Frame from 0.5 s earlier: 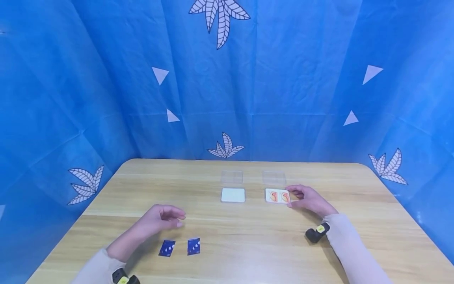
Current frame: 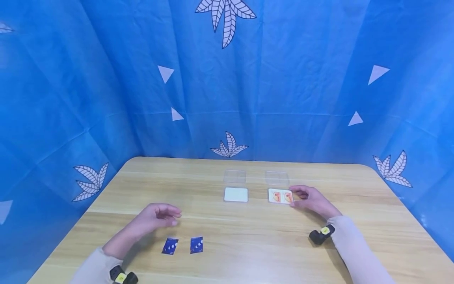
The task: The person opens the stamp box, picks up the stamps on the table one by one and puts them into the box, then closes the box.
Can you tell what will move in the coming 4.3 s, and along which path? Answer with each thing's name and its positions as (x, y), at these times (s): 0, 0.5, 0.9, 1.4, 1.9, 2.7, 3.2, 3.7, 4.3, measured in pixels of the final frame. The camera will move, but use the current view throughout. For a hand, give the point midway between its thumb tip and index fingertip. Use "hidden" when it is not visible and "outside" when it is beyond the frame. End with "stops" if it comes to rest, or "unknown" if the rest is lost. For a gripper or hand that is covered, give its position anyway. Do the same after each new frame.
left hand: (175, 218) (171, 224) (169, 228) (169, 230) (170, 234) (168, 237) stops
right hand: (288, 197) (289, 194) (275, 192) (258, 193) (242, 193) (241, 195) stops

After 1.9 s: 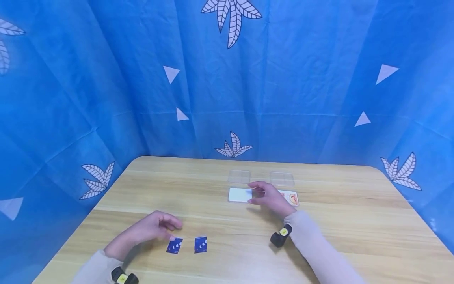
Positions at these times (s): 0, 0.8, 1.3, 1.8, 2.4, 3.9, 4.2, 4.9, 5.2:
dark blue stamp: (175, 245) (175, 245) (175, 245) (175, 243) (175, 242) (178, 236) stops

